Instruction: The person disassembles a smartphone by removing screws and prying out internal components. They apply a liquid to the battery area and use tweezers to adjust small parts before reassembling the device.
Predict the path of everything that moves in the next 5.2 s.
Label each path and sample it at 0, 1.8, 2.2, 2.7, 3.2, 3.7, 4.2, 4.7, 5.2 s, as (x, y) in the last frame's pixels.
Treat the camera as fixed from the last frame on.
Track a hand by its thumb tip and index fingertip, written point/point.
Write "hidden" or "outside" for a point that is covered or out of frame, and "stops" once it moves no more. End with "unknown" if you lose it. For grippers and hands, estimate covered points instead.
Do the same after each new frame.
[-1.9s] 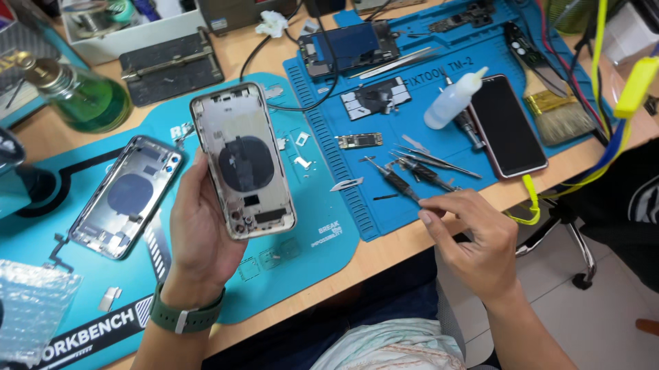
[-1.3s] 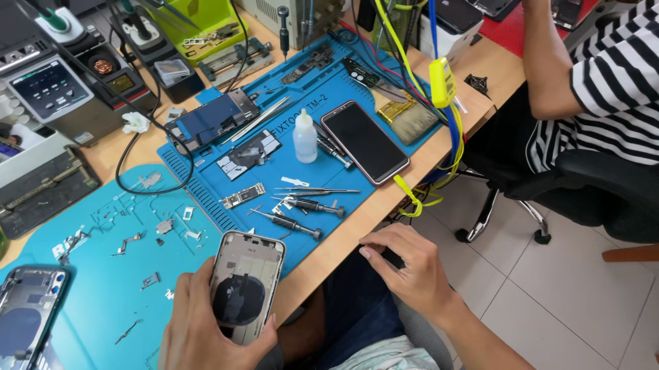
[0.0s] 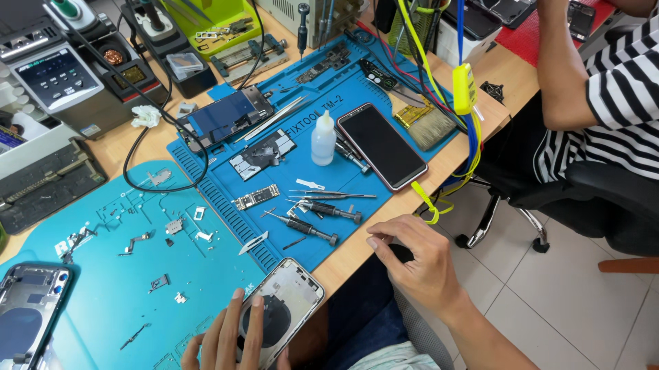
white phone back housing: (278, 313) (274, 319) (273, 317) (272, 319) (272, 320) (275, 317) (276, 314) (275, 302) (253, 312)
metal tweezers: (336, 195) (336, 195) (336, 195) (330, 195) (362, 208) (365, 291) (383, 279) (362, 275) (290, 364)
left hand: (294, 350)/(261, 302) (286, 359)/(238, 329) (289, 361)/(237, 331) (287, 365)/(237, 329) (280, 362)/(236, 329) (291, 360)/(241, 332) (296, 359)/(242, 329) (290, 354)/(243, 329) (269, 369)/(219, 345)
right hand: (371, 244)/(370, 240) outside/(541, 358) (369, 198)/(364, 187) (353, 201)/(354, 201) (382, 237)/(372, 213) (413, 308)/(375, 309) (398, 288)/(371, 280) (354, 282)/(366, 270) outside/(283, 360)

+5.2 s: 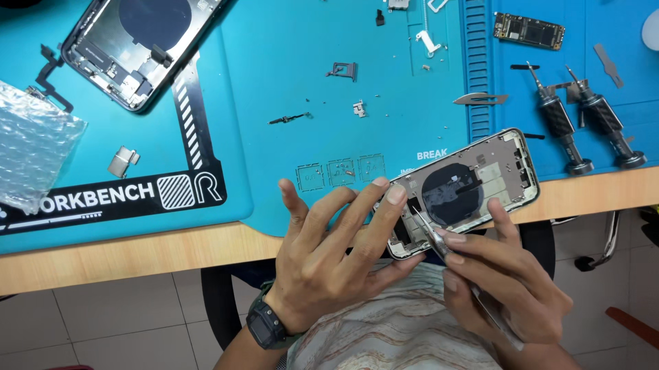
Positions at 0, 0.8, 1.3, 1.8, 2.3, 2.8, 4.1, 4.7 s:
white phone back housing: (458, 193) (451, 191) (447, 193) (451, 194) (449, 189) (450, 184) (441, 181) (459, 180)
metal tweezers: (468, 280) (453, 278) (567, 255) (525, 285) (445, 215) (436, 202) (433, 210) (472, 274)
left hand: (428, 261)/(399, 204) (424, 262)/(400, 209) (421, 264)/(400, 214) (424, 259)/(404, 209) (427, 257)/(396, 198) (424, 254)/(400, 199) (419, 250)/(390, 199) (438, 259)/(377, 205)
right hand: (448, 283)/(449, 264) (433, 283)/(435, 260) (603, 277)/(589, 240) (534, 290)/(507, 259) (468, 221)/(446, 210) (456, 219)/(435, 204) (469, 238)/(439, 206) (461, 286)/(454, 246)

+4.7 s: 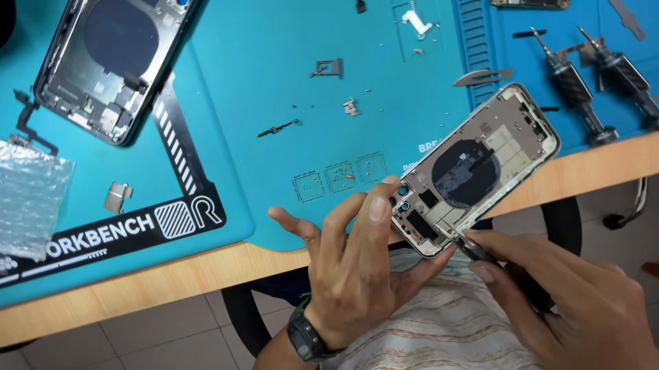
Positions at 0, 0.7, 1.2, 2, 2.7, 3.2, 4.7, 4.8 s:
white phone back housing: (470, 172) (483, 164) (478, 161) (484, 159) stops
metal tweezers: (494, 267) (469, 255) (458, 246) (454, 258) (452, 260) (453, 261) (482, 249) (553, 249)
left hand: (455, 255)/(381, 213) (459, 261)/(386, 218) (456, 247)/(381, 217) (448, 256)/(388, 209) (466, 257)/(401, 200) (467, 258)/(400, 202) (467, 257)/(402, 213) (465, 257)/(401, 209)
right hand: (484, 278)/(472, 236) (474, 286)/(446, 243) (476, 284)/(446, 246) (455, 288)/(437, 252) (448, 286)/(437, 254) (445, 286)/(436, 252) (496, 294)/(470, 246) (553, 275)/(535, 221)

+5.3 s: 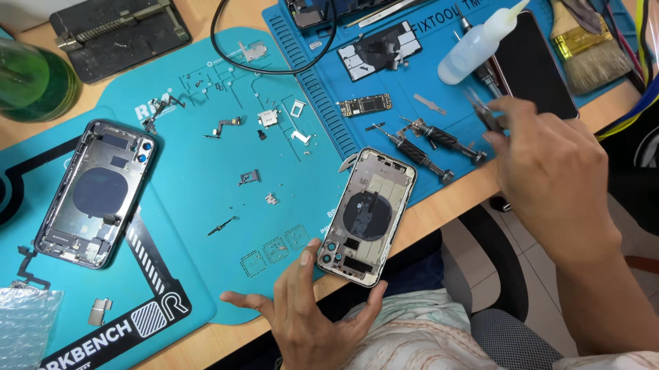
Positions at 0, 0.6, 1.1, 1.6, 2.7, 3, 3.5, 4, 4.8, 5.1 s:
metal tweezers: (487, 115) (461, 105) (468, 128) (468, 128) (468, 128) (468, 128) (468, 128) (468, 128) (468, 128) hidden
thin flat metal pry blade: (429, 104) (426, 100) (449, 125) hidden (422, 274) (416, 273) (385, 265) (340, 257) stops
left hand: (383, 290)/(305, 260) (390, 298)/(306, 273) (366, 301)/(312, 296) (464, 308)/(403, 246) (382, 329)/(335, 329) (388, 326)/(340, 313) (385, 300)/(294, 278) (353, 298)/(301, 262) (353, 294)/(303, 258) (350, 293)/(307, 256)
right hand: (491, 132)/(498, 115) (438, 119)/(445, 113) (462, 144)/(470, 146) (454, 290)/(455, 290) (440, 285)/(448, 285) (429, 287)/(434, 267) (407, 266)/(401, 258) (373, 253)/(351, 247) (355, 248)/(348, 240) (353, 250)/(352, 241)

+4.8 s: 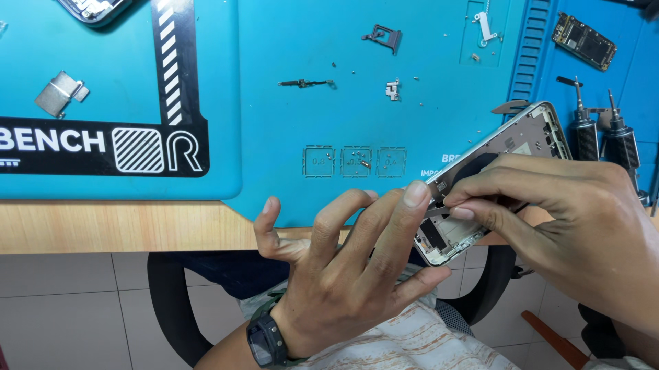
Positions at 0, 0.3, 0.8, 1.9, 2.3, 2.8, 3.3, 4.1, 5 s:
left hand: (454, 277)/(419, 198) (454, 275)/(423, 198) (454, 276)/(417, 200) (456, 275)/(418, 197) (457, 272)/(422, 199) (453, 273)/(414, 196) (455, 276)/(415, 201) (453, 272)/(416, 210) (458, 271)/(413, 218)
right hand: (460, 217)/(454, 202) (453, 217)/(454, 205) (450, 208)/(455, 213) (454, 228)/(460, 204) (467, 243)/(446, 216) (463, 243)/(451, 215) (452, 231)/(455, 211) (455, 238)/(451, 220) (464, 252)/(447, 225)

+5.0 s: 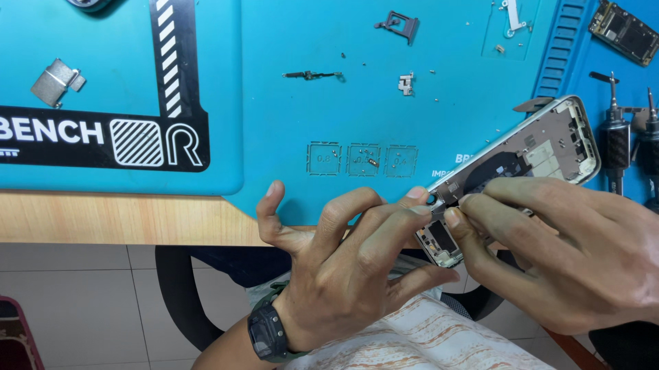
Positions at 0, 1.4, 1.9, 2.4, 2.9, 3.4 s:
white phone back housing: (502, 181) (496, 180) (501, 186) (499, 187) (503, 189) (513, 199)
thin flat metal pry blade: (445, 207) (439, 207) (439, 214) (439, 218) (443, 220) (528, 209)
left hand: (465, 279)/(420, 220) (465, 284)/(416, 218) (464, 280)/(417, 221) (467, 283)/(419, 220) (467, 288)/(420, 218) (478, 299)/(436, 225)
right hand: (472, 255)/(456, 227) (485, 255)/(446, 220) (449, 257)/(431, 227) (450, 260)/(434, 231) (454, 260)/(446, 235) (537, 219)/(523, 213)

